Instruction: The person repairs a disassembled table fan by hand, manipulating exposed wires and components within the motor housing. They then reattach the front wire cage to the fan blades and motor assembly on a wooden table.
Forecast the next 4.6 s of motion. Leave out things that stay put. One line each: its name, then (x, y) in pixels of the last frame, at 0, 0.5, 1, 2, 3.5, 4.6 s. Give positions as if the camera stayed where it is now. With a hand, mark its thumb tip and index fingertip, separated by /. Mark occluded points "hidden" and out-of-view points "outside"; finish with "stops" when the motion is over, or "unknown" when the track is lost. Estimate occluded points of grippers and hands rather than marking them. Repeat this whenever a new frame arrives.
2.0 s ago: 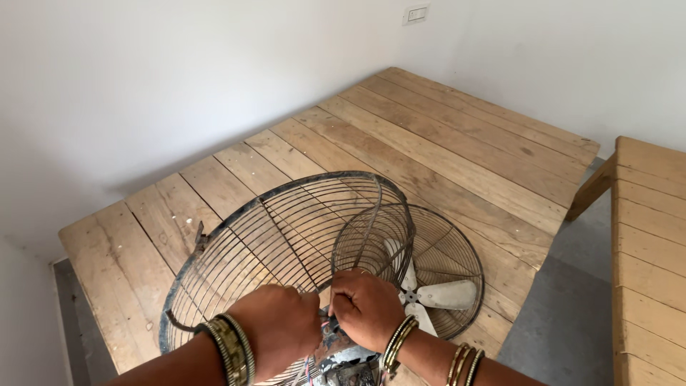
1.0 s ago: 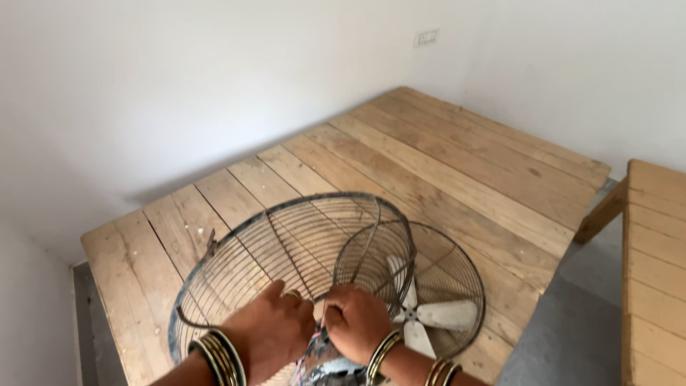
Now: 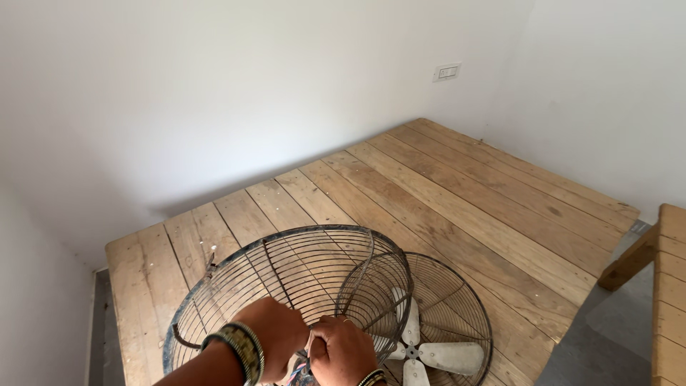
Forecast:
left hand: (270, 360)/(269, 354) (275, 355)/(282, 343) (303, 353)/(301, 339) (274, 352)/(268, 343) (292, 337)/(294, 313) (297, 330)/(283, 320)
right hand: (320, 339)/(316, 344) (324, 337)/(314, 347) (325, 336)/(316, 338) (311, 345)/(303, 353) (278, 356)/(289, 348) (304, 338)/(308, 341)

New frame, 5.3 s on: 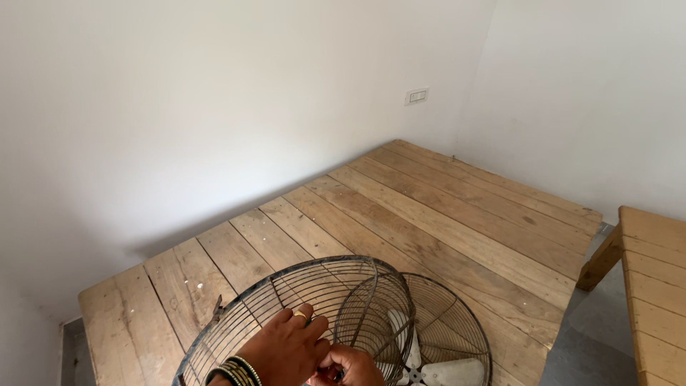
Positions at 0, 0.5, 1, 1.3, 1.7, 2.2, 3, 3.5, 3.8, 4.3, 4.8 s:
left hand: (318, 365)/(314, 348) (306, 377)/(304, 350) (300, 381)/(296, 371) (304, 376)/(295, 380) (310, 375)/(298, 374) outside/(281, 385) outside/(287, 384) (312, 385)/(294, 368) (335, 373)/(314, 364) (325, 362)/(304, 355) (309, 379)/(288, 362)
right hand: (315, 378)/(322, 374) (312, 380)/(321, 375) outside/(316, 371) outside/(316, 378) outside/(317, 378) (334, 369)/(323, 374) (339, 369)/(325, 374) (325, 385)/(326, 378) (339, 373)/(333, 354) (342, 376)/(333, 352) (328, 384)/(327, 375)

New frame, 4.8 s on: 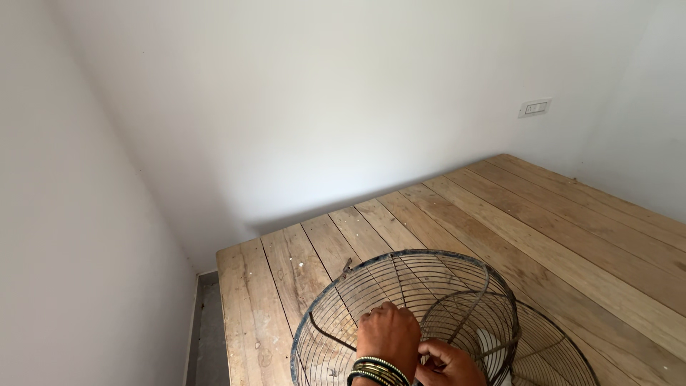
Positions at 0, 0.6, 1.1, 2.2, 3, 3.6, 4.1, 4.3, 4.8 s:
green-handled screwdriver: hidden hidden hidden (412, 345) (409, 329) stops
left hand: (409, 353)/(391, 334) (406, 354)/(392, 324) (407, 362)/(398, 318) (420, 336)/(397, 320) (417, 333)/(396, 319) (413, 329)/(393, 319) (410, 331)/(399, 316) (415, 326)/(396, 316) (408, 335)/(408, 308)

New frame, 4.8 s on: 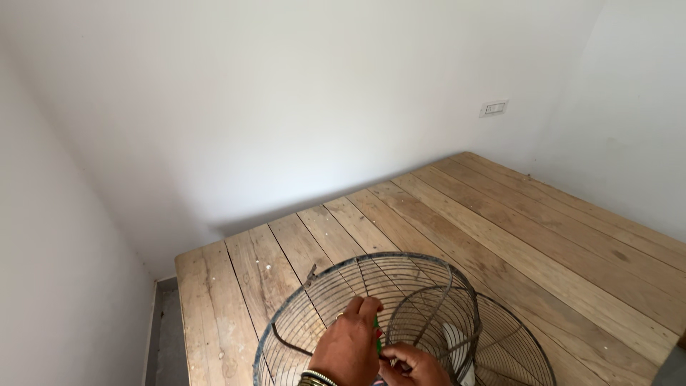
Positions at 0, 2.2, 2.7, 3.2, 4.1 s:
left hand: (376, 339)/(375, 311) (378, 326)/(362, 315) (380, 325)/(367, 315) (373, 335)/(357, 321) (370, 331)/(360, 326)

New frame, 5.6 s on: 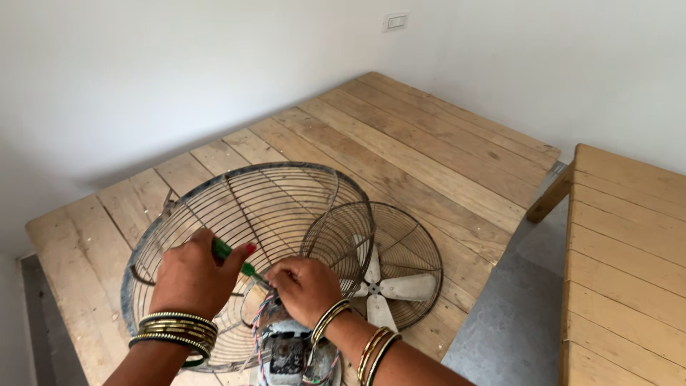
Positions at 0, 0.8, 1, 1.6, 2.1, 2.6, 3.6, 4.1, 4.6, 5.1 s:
green-handled screwdriver: (238, 263) (241, 269) (238, 271) (236, 273) (238, 278) (235, 276) (238, 277) (235, 284) (240, 281) (240, 278)
round wire fan cage with center hole: (249, 266) (249, 266) (249, 266) (249, 266) (249, 266) (249, 266) (247, 257) (263, 267) stops
left hand: (251, 248)/(218, 260) (242, 265)/(233, 258) (244, 263)/(222, 265) (244, 261)/(222, 265) (233, 272)/(232, 265) (243, 257)/(211, 280) (247, 267)/(218, 280) (241, 273)/(215, 286) (246, 272)/(220, 284) (250, 271)/(224, 281)
right hand: (276, 272)/(270, 279) (274, 272)/(267, 280) (276, 273)/(267, 280) (281, 273)/(269, 281) (281, 272)/(271, 280) (283, 272)/(271, 280) (283, 274)/(271, 282) (283, 275)/(271, 282) (269, 281)/(270, 275) (264, 285)/(271, 274)

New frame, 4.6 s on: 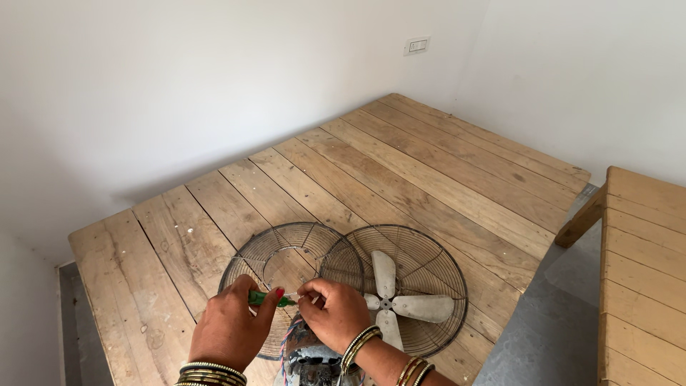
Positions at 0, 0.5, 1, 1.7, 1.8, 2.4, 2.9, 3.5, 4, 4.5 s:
green-handled screwdriver: (273, 300) (274, 298) (276, 299) (278, 297) (279, 297) (283, 296) (288, 293) (327, 285) (355, 294) (375, 311)
left hand: (280, 292)/(254, 303) (284, 291)/(258, 300) (286, 291)/(260, 297) (288, 292)/(262, 296) (289, 292)/(263, 297) (292, 290)/(269, 294) (302, 290)/(277, 287) (316, 315)/(301, 287) (352, 323)/(345, 298) (395, 348)/(392, 323)
right hand: (301, 302)/(301, 296) (296, 306)/(302, 294) (295, 305)/(302, 294) (296, 305)/(302, 295) (296, 305)/(302, 295) (295, 305)/(297, 295) (294, 301)/(296, 290) (328, 293)/(326, 275) (348, 302)/(347, 288) (373, 337)/(367, 319)

